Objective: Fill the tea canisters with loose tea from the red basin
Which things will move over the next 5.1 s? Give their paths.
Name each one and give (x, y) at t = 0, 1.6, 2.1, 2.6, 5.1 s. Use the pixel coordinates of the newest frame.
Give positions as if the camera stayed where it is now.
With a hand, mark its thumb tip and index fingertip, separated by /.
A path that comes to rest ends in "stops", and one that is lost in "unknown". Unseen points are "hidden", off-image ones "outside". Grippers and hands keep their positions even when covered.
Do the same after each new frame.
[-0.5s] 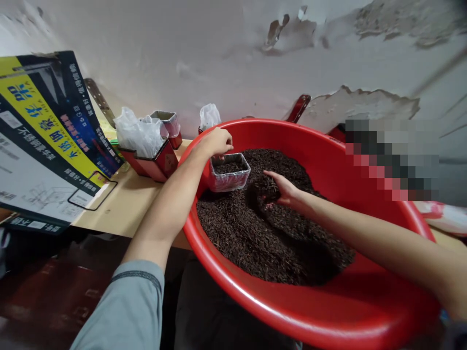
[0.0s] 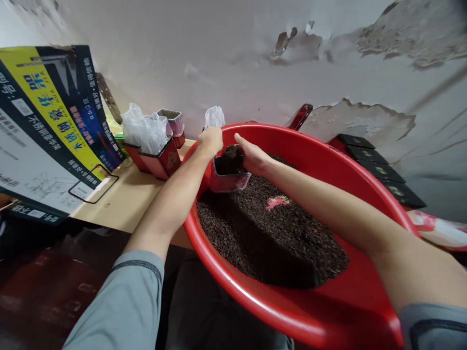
handful of dark loose tea: hidden hidden (274, 195) (238, 160) hidden
left hand: (220, 144)/(217, 141) (231, 160)/(231, 158) (230, 158)/(230, 160) (223, 158)/(225, 160) (231, 153)/(234, 156)

